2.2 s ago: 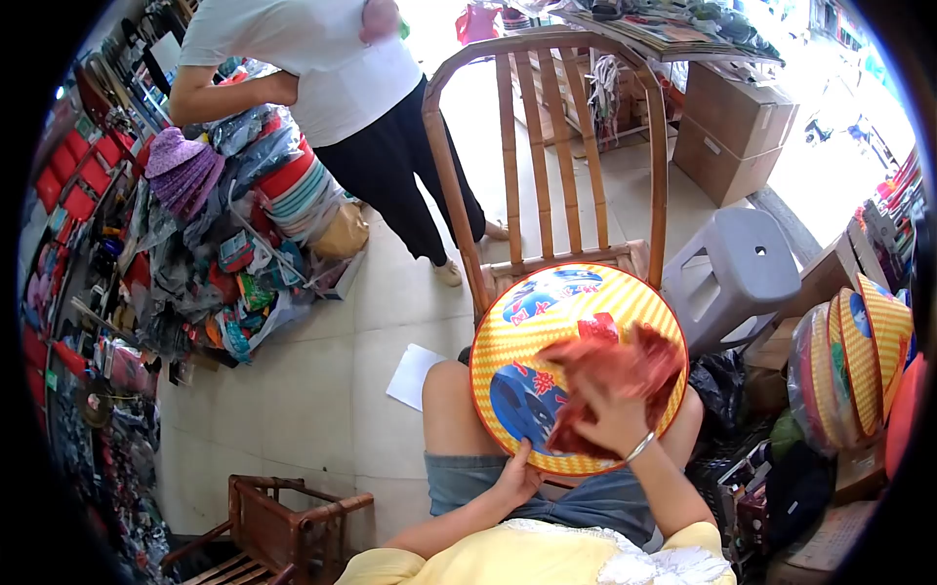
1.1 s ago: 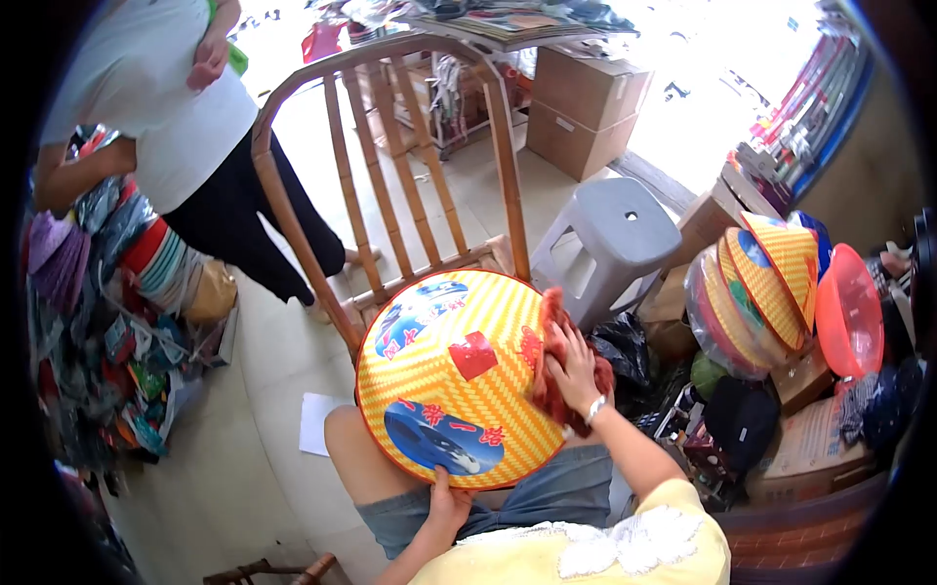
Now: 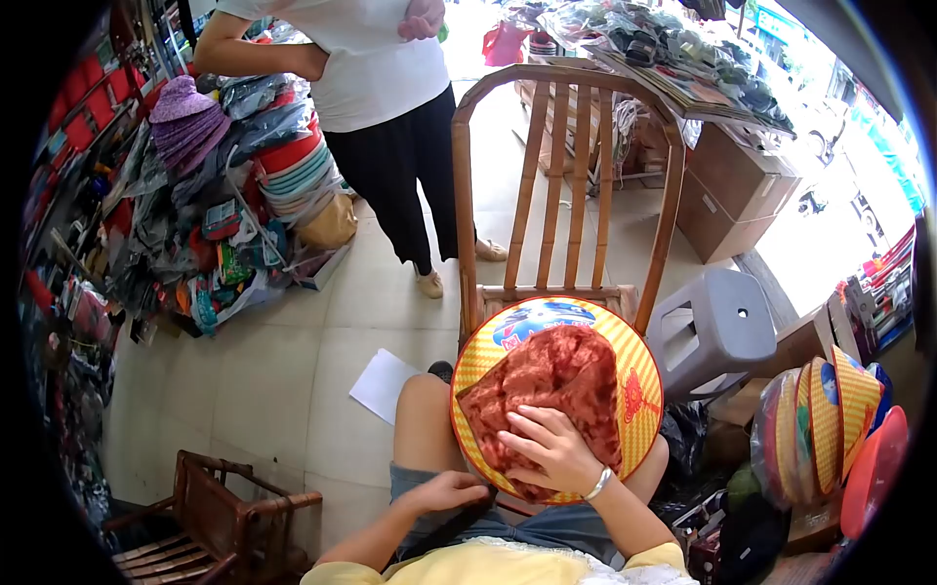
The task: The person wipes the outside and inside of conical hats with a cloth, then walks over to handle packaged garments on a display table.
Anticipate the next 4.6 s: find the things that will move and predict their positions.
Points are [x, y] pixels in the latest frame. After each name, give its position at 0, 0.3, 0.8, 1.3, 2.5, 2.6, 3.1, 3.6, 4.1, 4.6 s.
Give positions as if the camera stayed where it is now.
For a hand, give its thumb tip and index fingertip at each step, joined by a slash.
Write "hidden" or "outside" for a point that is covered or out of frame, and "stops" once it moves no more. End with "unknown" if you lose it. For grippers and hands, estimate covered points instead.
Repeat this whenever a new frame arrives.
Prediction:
red-brown cloth: [545, 402] [545, 415] [487, 378] [578, 370] [577, 420] [564, 408] [562, 451] [546, 389] [561, 449] [547, 412]
left hand: [484, 493]/[484, 492] [521, 458]/[506, 412] [495, 363]/[480, 336] [605, 339]/[609, 340] [594, 428]/[614, 385] [567, 397]/[573, 350] [567, 473]/[572, 431] [533, 356]/[525, 327] [568, 475]/[569, 430] [534, 411]/[515, 366]
right hand: [514, 469]/[507, 434] [614, 404]/[632, 371] [613, 401]/[628, 371] [610, 408]/[628, 378] [620, 397]/[633, 373] [611, 404]/[632, 377] [610, 406]/[631, 376] [615, 413]/[635, 378] [611, 408]/[632, 374] [618, 411]/[639, 380]

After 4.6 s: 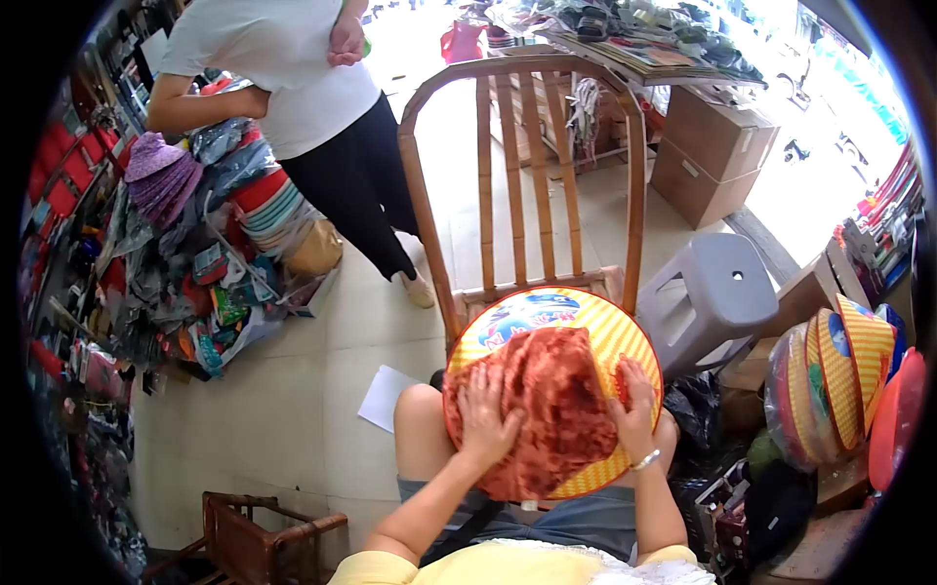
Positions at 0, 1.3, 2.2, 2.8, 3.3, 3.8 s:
red-brown cloth: [536, 411] [568, 394] [585, 371] [632, 356] [622, 452] [634, 412]
left hand: [523, 411]/[497, 369] [540, 392]/[552, 360] [558, 405]/[540, 358] stops
right hand: [611, 401]/[629, 366] [561, 355]/[566, 323] [546, 336]/[531, 330] [626, 320]/[620, 312] [581, 449]/[622, 414] [630, 376]/[641, 351]

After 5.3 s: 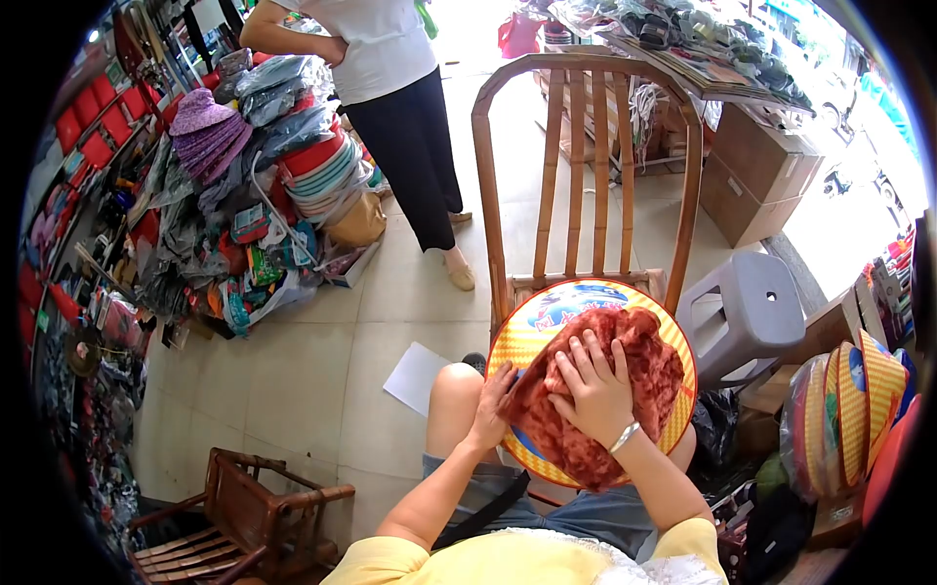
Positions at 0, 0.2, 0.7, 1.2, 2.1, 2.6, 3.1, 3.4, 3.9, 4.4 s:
red-brown cloth: [600, 392] [580, 403] [563, 388] [574, 434] [664, 423] [679, 414] [681, 416] [676, 415] [677, 407] [682, 430]
left hand: [512, 395]/[513, 369] [473, 381]/[486, 358] [468, 383]/[480, 361] [483, 401]/[483, 378] [485, 414]/[513, 414] [436, 176]/[433, 119] [495, 412]/[499, 407] [563, 501]/[576, 463] [507, 415]/[519, 390] [591, 468]/[603, 443]
right hand: [556, 395]/[563, 357] [522, 425]/[524, 387] [516, 382]/[520, 348] [527, 475]/[515, 447] [643, 448]/[641, 434] [670, 437]/[676, 414] [671, 443]/[674, 416] [667, 439]/[672, 412] [680, 426]/[684, 401] [683, 455]/[679, 431]

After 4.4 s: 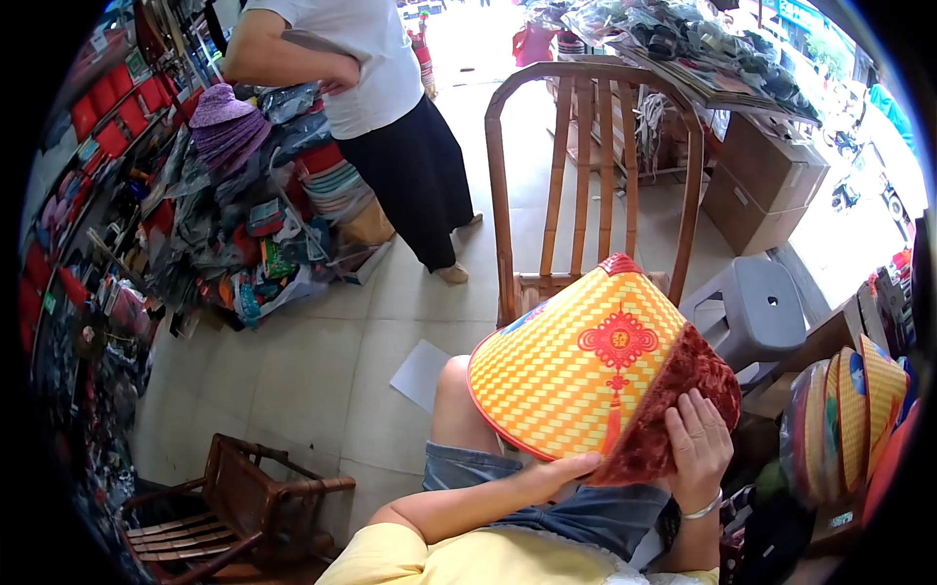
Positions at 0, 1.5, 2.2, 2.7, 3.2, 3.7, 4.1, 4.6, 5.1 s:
yellow conical hat: [597, 373] [549, 385] [552, 322] [543, 360] [482, 385] [453, 416] [333, 409] [224, 470] [256, 470]
red-brown cloth: [675, 411] [644, 420] [625, 382] [615, 408] [619, 441] [530, 412] [573, 376] [570, 351] [568, 357]
left hand: [587, 449]/[600, 428] [472, 471]/[498, 440] [536, 360]/[569, 317] [500, 420]/[515, 358] [403, 466]/[438, 418] [463, 504]/[487, 474] [298, 490]/[294, 445] [240, 522]/[238, 502] [269, 520]/[285, 514]
right hand: [676, 436]/[672, 411] [650, 441]/[650, 420] [655, 400]/[652, 361] [621, 430]/[618, 405] [609, 463]/[617, 414] [543, 395]/[548, 333] [577, 346]/[587, 312] [572, 336]/[584, 302] [578, 332]/[582, 308]

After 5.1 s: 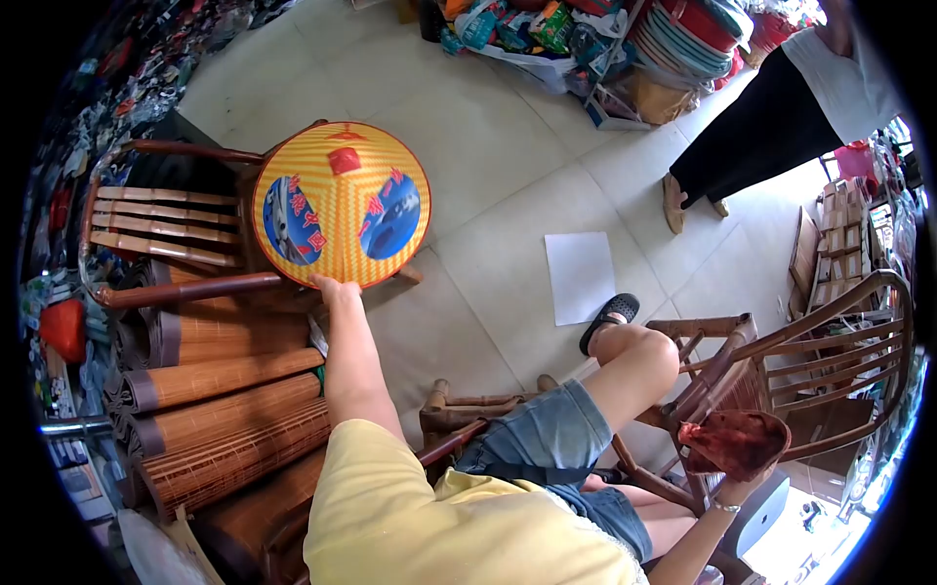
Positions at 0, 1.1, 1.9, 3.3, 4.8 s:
yellow conical hat: [343, 202] [397, 223] [465, 318] [273, 264] hidden
red-brown cloth: [735, 442] [715, 442] [710, 439] [717, 444] [697, 418]
small dark bamboo chair: [249, 222] [259, 220] [297, 275] [534, 394] [534, 394]
left hand: [307, 272]/[328, 272] [320, 248]/[344, 244] [368, 333]/[393, 328] [216, 344]/[223, 350] [681, 312]/[692, 290]
right hand: [763, 446]/[772, 430] [753, 444]/[754, 427] [753, 449]/[751, 430] [756, 461]/[756, 444] outside

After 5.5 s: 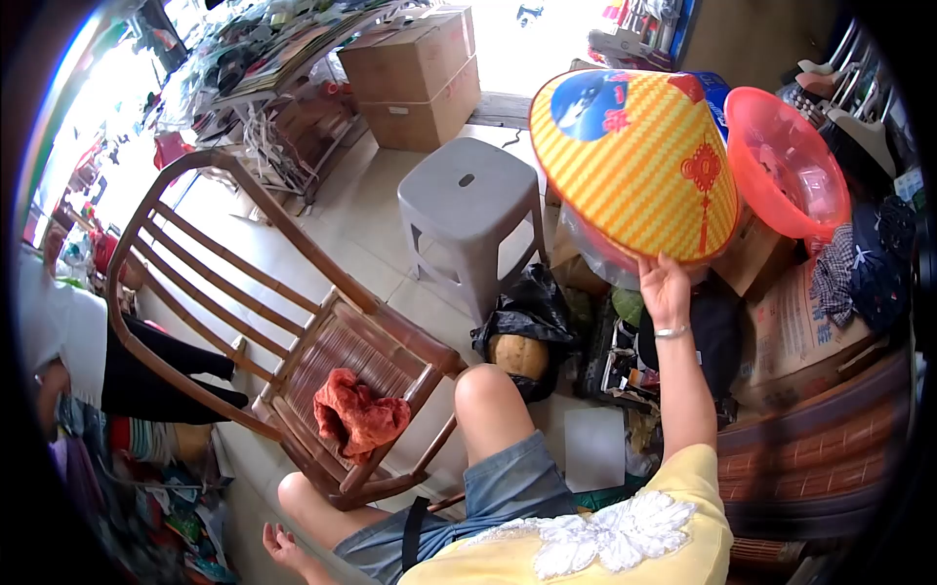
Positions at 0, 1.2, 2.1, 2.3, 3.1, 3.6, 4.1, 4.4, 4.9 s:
red-brown cloth: [359, 415] hidden [336, 408] [355, 402] [421, 456] [459, 373] [433, 399] [412, 447] [417, 364]
yellow conical hat: [637, 161] [263, 465] [330, 448] [329, 451] [338, 433] [344, 430] [331, 450] [306, 455] [346, 466]
left hand: [275, 533]/[265, 524] [270, 575]/[268, 540] [321, 519]/[338, 486] [321, 520]/[338, 487] [321, 517]/[346, 481] [360, 515]/[386, 482] [314, 526]/[342, 495] [378, 526]/[385, 503] [345, 535]/[370, 507]
right hand: [660, 255]/[664, 235] [361, 426]/[350, 407] [309, 439]/[282, 416] [324, 433]/[303, 406] [384, 522]/[375, 498] [420, 421]/[418, 396] [403, 451]/[386, 416] [368, 509]/[356, 484] [391, 420]/[378, 380]

